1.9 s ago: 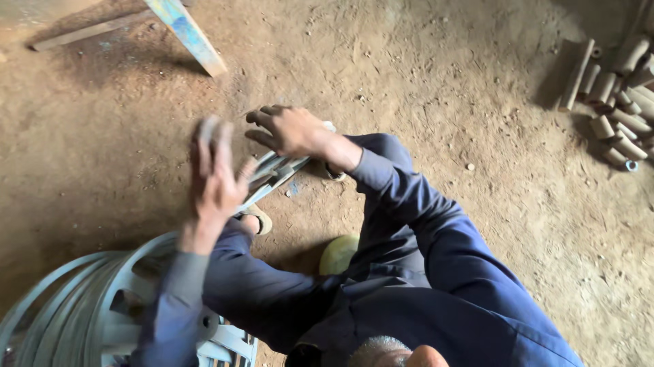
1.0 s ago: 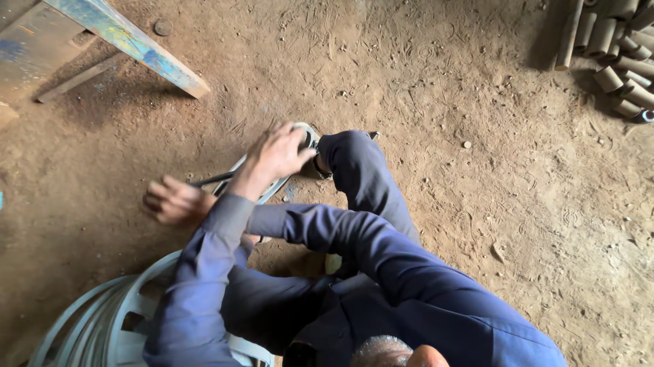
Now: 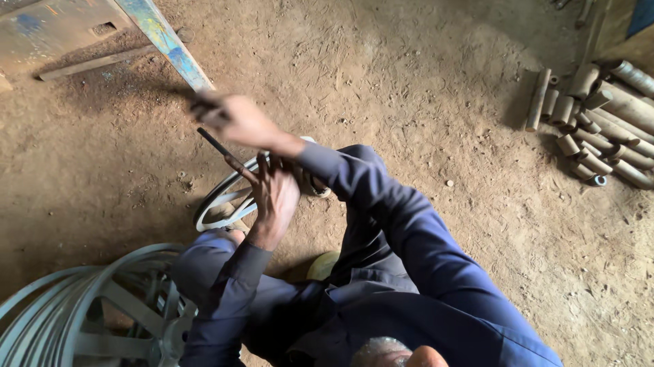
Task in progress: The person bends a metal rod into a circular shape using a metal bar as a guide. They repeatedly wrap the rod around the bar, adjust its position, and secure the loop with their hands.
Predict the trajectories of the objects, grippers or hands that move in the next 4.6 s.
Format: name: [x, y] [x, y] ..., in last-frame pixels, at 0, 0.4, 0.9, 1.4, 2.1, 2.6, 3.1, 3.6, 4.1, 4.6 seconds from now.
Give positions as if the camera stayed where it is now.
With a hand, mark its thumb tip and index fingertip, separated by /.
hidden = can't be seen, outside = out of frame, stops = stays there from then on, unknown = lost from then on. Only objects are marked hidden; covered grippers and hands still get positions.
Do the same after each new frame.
metal T-handle wrench bar: [225, 152] [228, 166] [199, 155] [236, 172] [212, 175] [206, 162] [198, 154] [210, 179] [227, 183] [204, 166]
left hand: [290, 171]/[282, 158] [278, 191]/[260, 159] unknown
right hand: [212, 118]/[198, 110] [187, 146]/[191, 131] [222, 147]/[224, 129] [240, 252]/[224, 238] [192, 222]/[176, 205] [224, 216]/[218, 208] [238, 141]/[231, 146] [211, 229]/[212, 233] [152, 224]/[153, 220] [229, 149]/[222, 141]

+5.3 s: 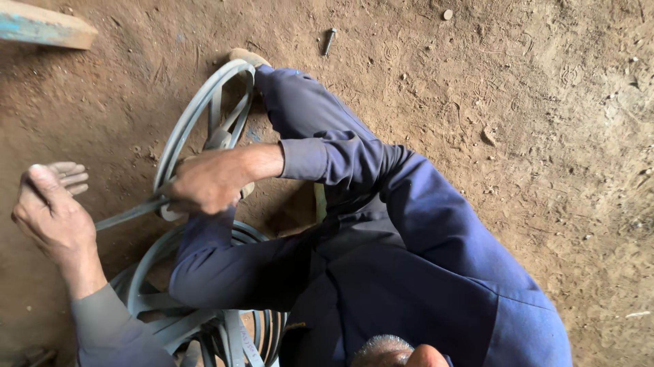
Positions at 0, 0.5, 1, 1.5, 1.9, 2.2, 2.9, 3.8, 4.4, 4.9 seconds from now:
metal T-handle wrench bar: [133, 213] [137, 207] [188, 183] [161, 182] [136, 194] [106, 186] [137, 192] [159, 156] [129, 192] [161, 169]
left hand: [39, 175]/[71, 173] [123, 88]/[113, 85] [184, 111]/[162, 100] [142, 167]/[139, 170] [60, 168]/[80, 168] [5, 104]/[43, 114] [227, 86]/[210, 83] [104, 151]/[111, 158] [96, 133]/[96, 144] [99, 39]/[97, 61]
right hand: [201, 213]/[202, 207] [152, 265]/[195, 263] [134, 263]/[114, 251] [108, 179]/[100, 171] [114, 174]/[104, 161] [175, 215]/[130, 210] [158, 221]/[127, 228] [147, 97]/[146, 98] [156, 209]/[132, 206] [210, 242]/[196, 240]

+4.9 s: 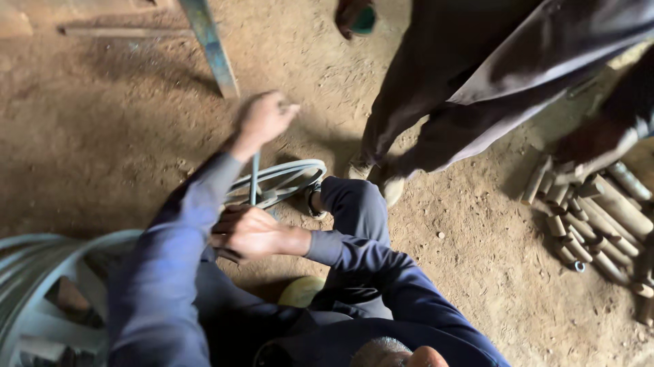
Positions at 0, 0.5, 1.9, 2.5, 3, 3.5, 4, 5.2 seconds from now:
metal T-handle wrench bar: [254, 178] [258, 178] [254, 162] [253, 165] [275, 162] [263, 151] [258, 172] [252, 186]
left hand: [298, 106]/[282, 111] [344, 190]/[336, 178] [263, 111]/[263, 105] [344, 160]/[331, 161] [297, 139]/[276, 148] [274, 149]/[270, 138] [257, 115]/[255, 109] [293, 141]/[275, 145]
right hand: [228, 252]/[219, 241] [180, 190]/[174, 175] [238, 215]/[234, 217] [163, 167]/[171, 159] [179, 200]/[176, 184] [262, 160]/[255, 155] [257, 158]/[253, 133] [179, 183]/[173, 170]

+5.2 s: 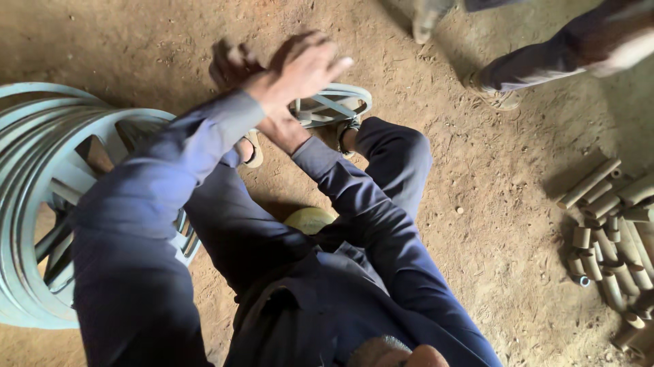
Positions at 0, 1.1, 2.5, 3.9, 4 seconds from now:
metal T-handle wrench bar: [294, 104] [291, 81] [313, 97] [290, 100] [288, 105]
left hand: [351, 64]/[330, 64] [335, 10]/[330, 13] [301, 76]/[297, 73] [371, 31]/[353, 30] [377, 51]/[362, 50]
right hand: [220, 78]/[216, 61] [260, 139]/[257, 129] [358, 72]/[356, 65] [223, 154]/[234, 148] [211, 150]/[216, 138]

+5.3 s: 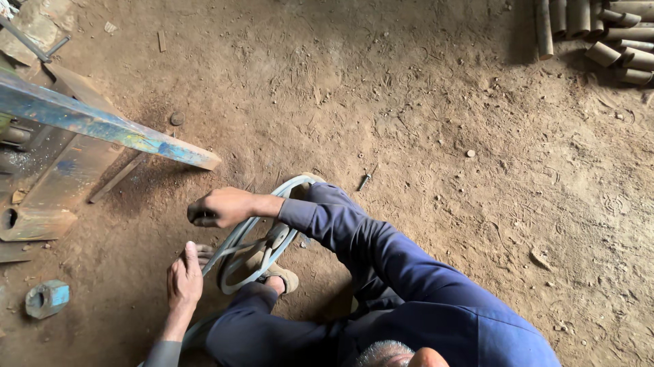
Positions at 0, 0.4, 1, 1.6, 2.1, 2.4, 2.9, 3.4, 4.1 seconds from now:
metal T-handle wrench bar: [217, 257] [211, 261] [209, 252] [244, 254] [236, 252] [230, 254] [219, 257] [205, 263] [213, 253]
left hand: [189, 244]/[207, 251] [174, 234]/[190, 243] [173, 190]/[190, 199] [294, 196]/[288, 190] [234, 210]/[238, 210] [195, 234]/[200, 238] [197, 234]/[198, 242] [192, 231]/[196, 239] [197, 188]/[196, 199]
right hand: [199, 226]/[193, 220] [207, 241]/[198, 235] [227, 303]/[212, 301] [191, 285]/[186, 284] [221, 300]/[197, 300] [229, 289]/[221, 285] [210, 231]/[206, 225] [215, 258]/[200, 256] [233, 310]/[217, 309]

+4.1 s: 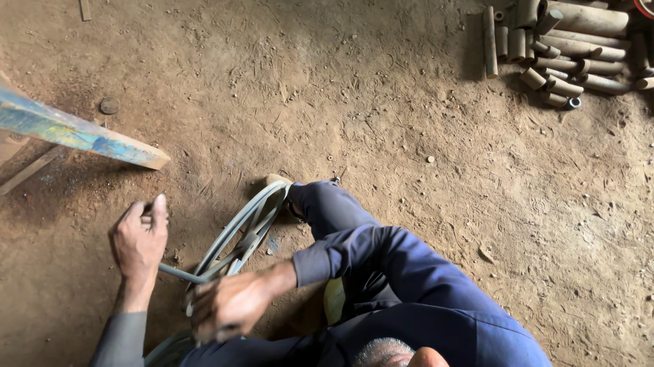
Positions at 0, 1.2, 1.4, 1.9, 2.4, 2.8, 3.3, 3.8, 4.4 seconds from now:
metal T-handle wrench bar: [189, 276] [190, 295] [203, 297] [192, 298] [194, 290] [200, 275] [188, 290] [186, 303] [181, 302]
left hand: [165, 198]/[162, 211] [268, 191]/[259, 187] [270, 192]/[256, 184] [257, 228]/[235, 222] [168, 260]/[143, 270] [171, 261]/[152, 264] [126, 303]/[144, 301] [132, 310]/[149, 309] [127, 312]/[145, 310]
right hand: [219, 342]/[199, 343] [204, 341]/[187, 339] [201, 341]/[185, 336] [190, 349]/[177, 342] [216, 358]/[211, 347] [193, 255]/[190, 243] [197, 268]/[187, 266] [220, 298]/[189, 304] [215, 292]/[193, 295]

